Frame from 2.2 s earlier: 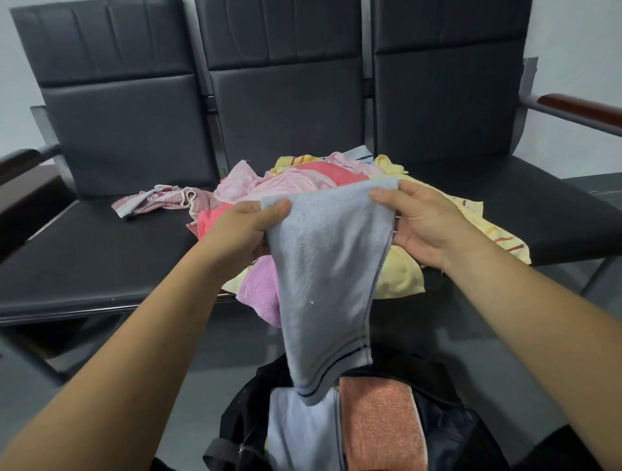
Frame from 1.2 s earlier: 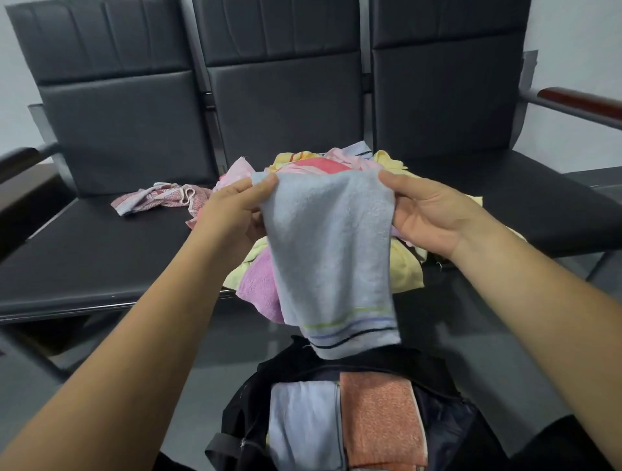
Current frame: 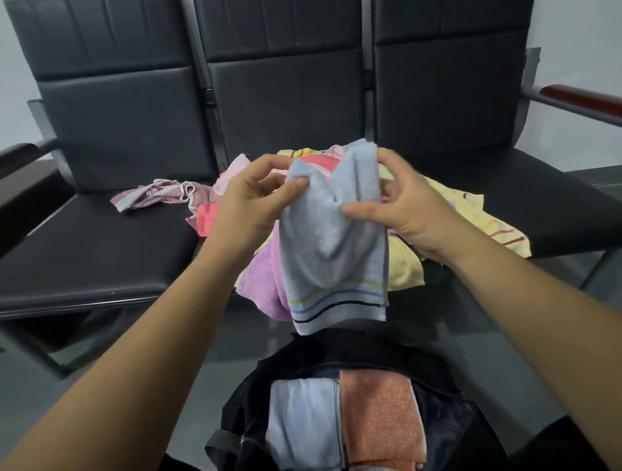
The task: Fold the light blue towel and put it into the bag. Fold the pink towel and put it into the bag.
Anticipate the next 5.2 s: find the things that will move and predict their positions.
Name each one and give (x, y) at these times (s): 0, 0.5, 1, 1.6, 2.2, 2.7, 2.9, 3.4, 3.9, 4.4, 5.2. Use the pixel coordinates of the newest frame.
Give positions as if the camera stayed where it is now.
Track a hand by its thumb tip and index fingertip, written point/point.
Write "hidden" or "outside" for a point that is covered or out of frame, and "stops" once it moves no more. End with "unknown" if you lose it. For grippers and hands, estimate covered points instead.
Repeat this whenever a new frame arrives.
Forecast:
light blue striped towel: (335, 248) (351, 264) (342, 253) (342, 251) (356, 252) (384, 262) (393, 331) (389, 407) (377, 414) (380, 399) (380, 399)
light pink towel: (235, 171) (235, 171) (235, 171) (235, 171) (235, 171) (235, 171) (235, 171) (235, 171) (235, 171) (235, 171) (299, 192)
left hand: (304, 182)/(306, 176) (331, 225)/(341, 220) (299, 217)/(306, 204) (303, 217)/(305, 204) (310, 220)/(309, 212) (332, 224)/(336, 212) (350, 281)/(352, 263) (353, 378)/(352, 367) (345, 404)/(334, 394) (338, 299)/(338, 305) (298, 211)/(293, 210)
right hand: (341, 209)/(348, 163) (366, 174)/(367, 160) (366, 203)/(365, 178) (369, 213)/(372, 196) (389, 225)/(384, 194) (426, 212)/(417, 208) (411, 294)/(401, 287) (414, 385)/(411, 382) (392, 403)/(405, 403) (365, 291)/(367, 299) (331, 209)/(338, 213)

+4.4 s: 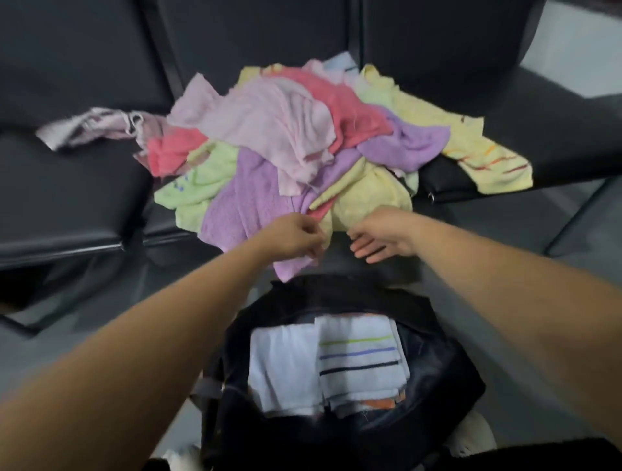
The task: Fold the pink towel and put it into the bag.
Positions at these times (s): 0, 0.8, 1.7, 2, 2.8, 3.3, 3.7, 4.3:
light pink towel: (272, 124) (266, 117) (179, 9) outside (297, 202) (302, 230) (326, 247) (310, 268)
left hand: (317, 243)/(317, 249) (267, 140)/(260, 139) (141, 53)/outside outside outside (110, 8)/(124, 35) (164, 29)/outside (286, 31)/(277, 46)
right hand: (348, 233)/(349, 242) (307, 137)/(315, 142) outside outside outside outside outside (290, 51)/(325, 77)

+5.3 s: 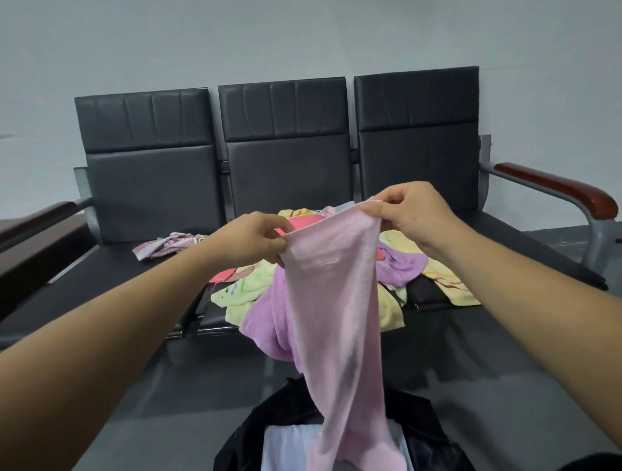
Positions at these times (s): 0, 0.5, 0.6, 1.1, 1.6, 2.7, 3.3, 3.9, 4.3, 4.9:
light pink towel: (340, 330) (354, 316) (350, 321) (342, 299) (339, 311) (316, 295) (333, 296) (316, 298) (323, 298) (325, 288)
left hand: (283, 245)/(296, 247) (311, 213)/(289, 226) (300, 225)/(280, 227) (301, 196)/(296, 199) (325, 197)/(324, 204) (293, 237)/(313, 239) (307, 267)/(317, 271) (290, 260)/(297, 259) (287, 245)/(297, 241) (280, 242)/(290, 233)
right hand: (361, 209)/(363, 211) (385, 171)/(379, 178) (380, 192)/(380, 201) (388, 185)/(383, 182) (338, 211)/(336, 216) (332, 275)/(318, 284) (347, 234)/(341, 230) (355, 236)/(350, 240) (342, 246)/(335, 247) (353, 232)/(347, 228)

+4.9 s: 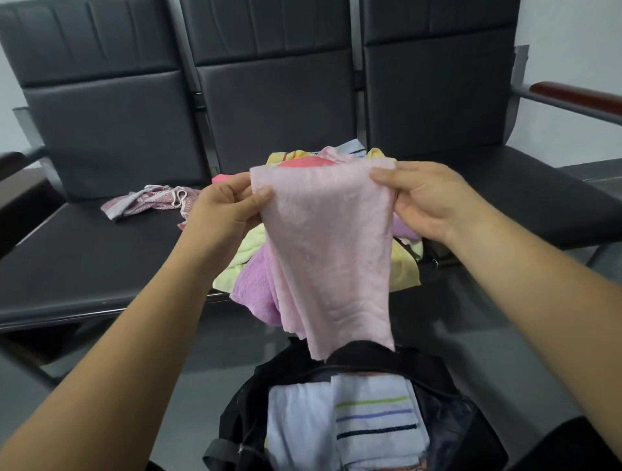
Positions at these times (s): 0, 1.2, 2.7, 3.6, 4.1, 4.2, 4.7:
light pink towel: (330, 251) (345, 254) (321, 236) (338, 343) (318, 403) (315, 412) (304, 426)
left hand: (268, 193)/(280, 180) (312, 207)/(331, 203) (270, 201)/(273, 200) (297, 325)/(300, 305) (286, 391)/(284, 366) (284, 401)/(280, 373) (266, 421)/(262, 415)
right hand: (368, 175)/(358, 169) (350, 168)/(349, 163) (361, 206)/(361, 185) (356, 304)/(349, 306) (335, 385)/(339, 383) (327, 390)/(336, 388) (330, 415)/(335, 416)

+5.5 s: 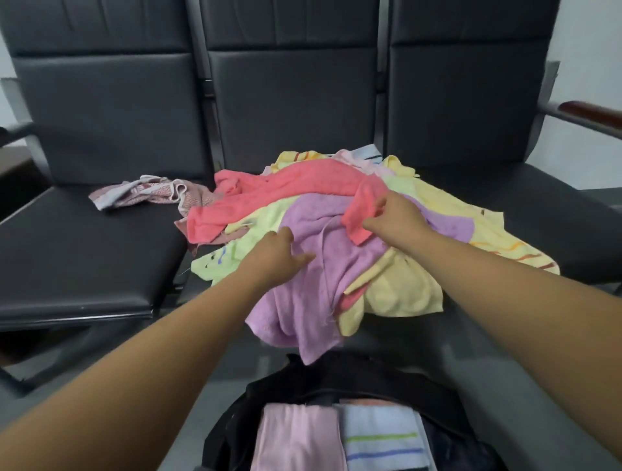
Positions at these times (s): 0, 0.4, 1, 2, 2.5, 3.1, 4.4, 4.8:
coral pink towel: (306, 182) (307, 184) (348, 152) (349, 259) (351, 283) (345, 293) (344, 305) (319, 306)
left hand: (312, 254)/(290, 242) (322, 267)/(294, 246) (366, 150)/(369, 132) (338, 48)/(360, 53) (289, 114)/(329, 132) (236, 232)/(202, 231) (314, 149)/(325, 149) (346, 113)/(311, 150)
right hand: (367, 222)/(370, 215) (373, 210)/(371, 206) (400, 88)/(392, 94) (416, 16)/(369, 74) (447, 68)/(448, 92) (474, 148)/(462, 150) (474, 115)/(432, 125) (370, 146)/(380, 168)

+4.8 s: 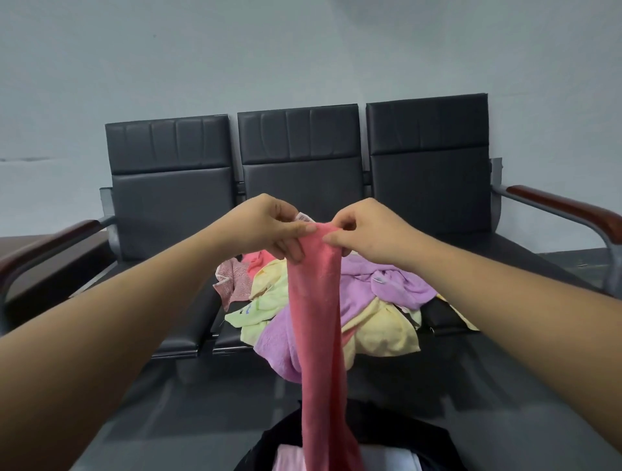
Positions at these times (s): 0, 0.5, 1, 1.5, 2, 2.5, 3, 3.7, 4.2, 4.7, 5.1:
coral pink towel: (321, 345) (339, 320) (342, 305) (333, 319) (342, 287) (333, 310) (348, 320) (320, 318) (341, 332) (328, 311) (344, 303)
left hand: (315, 227)/(303, 240) (291, 223)/(275, 229) (297, 187)/(292, 182) (317, 188)/(318, 194) (327, 271)/(330, 263) (304, 238)/(323, 242) (343, 297)/(342, 303) (304, 260)/(312, 259) (303, 270)/(314, 273) (303, 263)/(313, 254) (298, 247)/(311, 249)
right hand: (329, 238)/(334, 247) (365, 208)/(362, 209) (380, 168)/(380, 165) (343, 208)/(340, 203) (353, 191)/(351, 189) (339, 276)/(329, 274) (348, 254)/(346, 248) (345, 268)/(338, 265) (355, 269)/(348, 263) (369, 254)/(358, 246) (376, 234)/(362, 239)

